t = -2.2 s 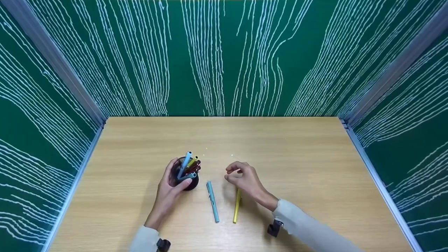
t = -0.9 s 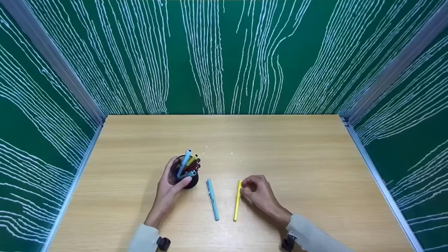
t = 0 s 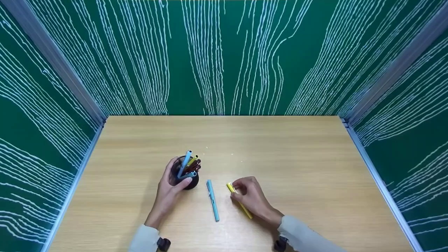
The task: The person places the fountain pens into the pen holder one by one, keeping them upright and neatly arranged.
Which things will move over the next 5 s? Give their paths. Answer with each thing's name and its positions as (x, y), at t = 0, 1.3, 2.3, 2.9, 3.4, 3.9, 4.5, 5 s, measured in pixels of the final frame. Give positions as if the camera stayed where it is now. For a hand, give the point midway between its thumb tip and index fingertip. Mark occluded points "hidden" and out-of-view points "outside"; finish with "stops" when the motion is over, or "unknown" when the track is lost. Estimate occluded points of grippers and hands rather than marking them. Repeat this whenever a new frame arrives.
yellow fountain pen: (239, 201) (240, 197) (240, 185) (237, 177) (234, 168) (231, 161) (224, 156) (215, 154)
right hand: (240, 188) (239, 194) (244, 182) (246, 172) (243, 163) (241, 157) (235, 151) (227, 148)

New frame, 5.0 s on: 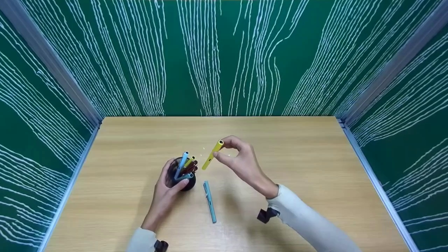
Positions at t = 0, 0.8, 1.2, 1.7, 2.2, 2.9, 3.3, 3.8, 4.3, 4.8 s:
yellow fountain pen: (212, 155) (205, 154) (201, 156) (194, 164) (190, 169) (184, 171) stops
right hand: (224, 149) (218, 147) (213, 149) (207, 158) (204, 164) (207, 166) (212, 172) (215, 182) (217, 186) (215, 187)

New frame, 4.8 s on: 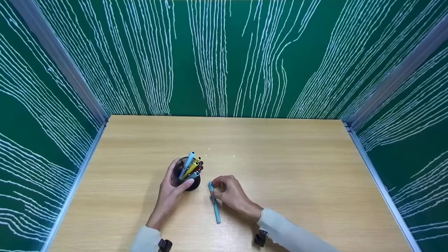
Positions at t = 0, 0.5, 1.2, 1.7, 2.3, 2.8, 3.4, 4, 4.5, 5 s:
light blue fountain pen: (214, 202) (216, 201) (215, 199) (216, 200) (217, 200) (218, 196) (217, 191) (213, 185) (205, 178) (197, 173)
right hand: (220, 187) (217, 191) (217, 198) (216, 199) (218, 199) (221, 195) (220, 189) (217, 184) (213, 177) (206, 171)

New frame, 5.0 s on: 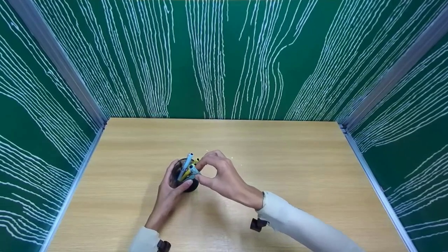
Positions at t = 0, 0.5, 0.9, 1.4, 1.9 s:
light blue fountain pen: (195, 173) (193, 167) (195, 163) (196, 168) (195, 169)
right hand: (205, 172) (203, 161) (206, 157) (211, 161) (211, 163)

